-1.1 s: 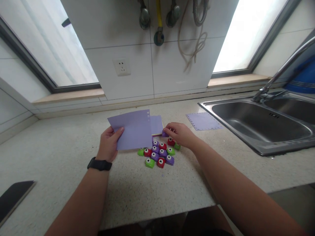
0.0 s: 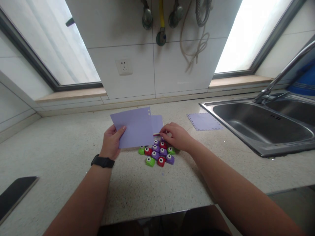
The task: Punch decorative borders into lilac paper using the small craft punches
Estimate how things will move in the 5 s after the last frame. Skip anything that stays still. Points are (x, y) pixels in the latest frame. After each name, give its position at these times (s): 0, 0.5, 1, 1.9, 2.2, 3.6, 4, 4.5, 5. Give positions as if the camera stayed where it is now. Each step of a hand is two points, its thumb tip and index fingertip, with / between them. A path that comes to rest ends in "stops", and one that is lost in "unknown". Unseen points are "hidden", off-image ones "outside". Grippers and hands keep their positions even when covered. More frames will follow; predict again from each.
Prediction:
lilac paper sheet with a few punched holes: (134, 128) (134, 126) (134, 126) (137, 127) (136, 127) (139, 130) stops
purple craft punch: hidden hidden hidden (161, 138) (160, 127) (162, 124) (163, 124) (163, 123) (162, 126)
right hand: (162, 134)/(161, 135) (161, 132)/(161, 136) (162, 132)/(162, 134) (158, 142)/(157, 140) (161, 127)/(161, 126) (162, 125)/(164, 121) (162, 125)/(164, 121) (163, 125)/(164, 122) (161, 129)/(162, 123)

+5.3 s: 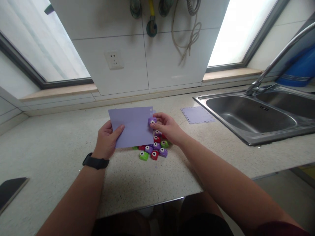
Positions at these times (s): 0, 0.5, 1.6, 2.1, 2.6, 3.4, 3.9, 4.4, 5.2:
lilac paper sheet with a few punched holes: (133, 127) (134, 126) (140, 115) (150, 126) (153, 125) (158, 121) stops
purple craft punch: (153, 122) (153, 121) (135, 126) (134, 129) (133, 132) (135, 127) (133, 126) (132, 124) (134, 129)
left hand: (124, 127)/(122, 119) (125, 128)/(123, 121) (141, 126)/(144, 124) (143, 130)/(146, 126) (142, 132)/(134, 128) (137, 129)/(134, 118) (132, 125)/(129, 123) (131, 124)/(131, 121) (140, 135)/(137, 125)
right hand: (150, 125)/(152, 117) (151, 127)/(152, 119) (141, 137)/(136, 123) (158, 114)/(160, 108) (159, 115)/(158, 112) (162, 112)/(161, 108) (162, 112)/(160, 108) (162, 116)/(159, 109) (164, 116)/(161, 108)

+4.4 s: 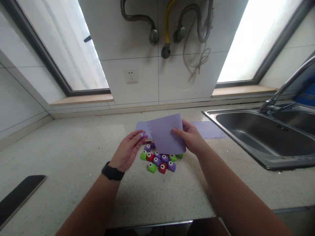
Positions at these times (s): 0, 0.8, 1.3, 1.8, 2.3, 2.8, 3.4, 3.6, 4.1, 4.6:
lilac paper sheet with a few punched holes: (167, 134) (168, 134) (174, 132) (176, 134) (180, 124) (176, 131) (174, 134) stops
purple craft punch: (144, 135) (145, 139) (142, 146) (150, 150) (149, 142) (147, 140) (149, 141) stops
left hand: (143, 135)/(142, 132) (151, 146)/(148, 136) (147, 148)/(146, 142) (155, 156)/(153, 147) (153, 149)/(151, 137) (152, 145)/(150, 136) (153, 146)/(150, 137) (152, 147)/(150, 137) stops
right hand: (173, 129)/(170, 122) (174, 130)/(172, 121) (181, 129)/(180, 118) (185, 136)/(185, 130) (186, 126)/(188, 120) (183, 129)/(184, 121) (180, 132)/(180, 127) stops

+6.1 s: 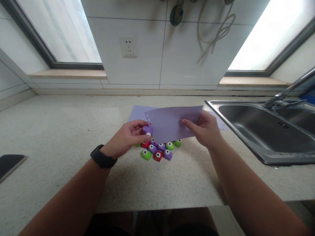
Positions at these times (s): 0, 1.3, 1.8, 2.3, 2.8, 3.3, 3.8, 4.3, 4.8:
lilac paper sheet with a few punched holes: (173, 123) (171, 126) (171, 126) (177, 131) (186, 148) (188, 155) (189, 154) (190, 150) (193, 140)
purple craft punch: (147, 130) (146, 130) (146, 132) (143, 137) (142, 162) (143, 162) (147, 159) (148, 148) (147, 142)
left hand: (150, 138)/(148, 126) (151, 139)/(147, 125) (151, 141)/(147, 129) (148, 145)/(148, 134) (149, 164)/(151, 156) (156, 168)/(151, 159) (159, 174)/(157, 157) (154, 162)/(154, 141) (150, 152)/(147, 127)
right hand: (182, 122)/(182, 114) (179, 125)/(180, 117) (178, 125)/(179, 116) (183, 131)/(185, 127) (204, 146)/(196, 141) (206, 149)/(196, 147) (204, 149)/(196, 146) (208, 148)/(201, 144) (211, 140)/(204, 134)

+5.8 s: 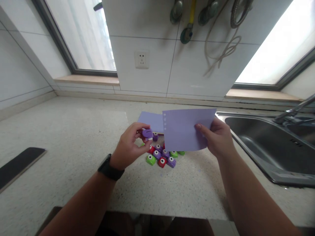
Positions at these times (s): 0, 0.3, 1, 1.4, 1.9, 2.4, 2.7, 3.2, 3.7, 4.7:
lilac paper sheet with a few punched holes: (187, 129) (184, 129) (181, 131) (181, 130) (180, 130) (180, 131) (179, 132) (183, 129) (182, 129) (187, 127)
purple craft punch: (147, 134) (145, 130) (147, 131) (146, 129) (145, 129) (146, 131) (145, 129) (138, 134) (138, 136) hidden
left hand: (150, 142)/(149, 128) (148, 137)/(147, 128) (148, 137)/(149, 127) (149, 135)/(148, 126) (149, 136)/(147, 127) (149, 134)/(149, 128) (148, 131)/(148, 127) (144, 133)/(142, 137) (140, 133)/(143, 131) (146, 149)/(149, 143)
right hand: (196, 126)/(198, 118) (193, 126)/(194, 118) (190, 125)/(190, 119) (190, 125)/(190, 119) (190, 126)/(190, 119) (189, 126)/(188, 120) (187, 126)/(186, 121) (193, 123)/(192, 119) (192, 124)/(190, 119) (197, 122)/(197, 118)

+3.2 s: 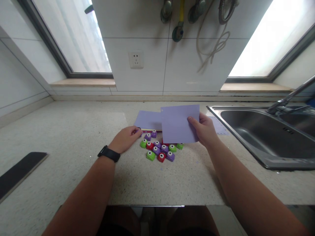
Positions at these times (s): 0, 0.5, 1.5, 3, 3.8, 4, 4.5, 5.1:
lilac paper sheet with a few punched holes: (180, 124) (179, 124) (183, 122) (193, 115) (197, 113) (197, 114) (194, 115) (194, 117)
purple craft punch: (137, 132) (137, 134) hidden (142, 128) (171, 135) stops
left hand: (142, 131)/(141, 135) (139, 131)/(141, 129) (145, 146)/(148, 140) (146, 131)/(145, 125) (175, 137)/(176, 135) (178, 143)/(175, 137) (170, 159)/(172, 151) (141, 133)/(143, 134)
right hand: (188, 118)/(188, 114) (188, 119)/(186, 114) (192, 117)/(193, 112) (205, 110)/(204, 108) (210, 109)/(208, 107) (210, 109)/(208, 107) (205, 110)/(204, 107) (203, 112)/(204, 109)

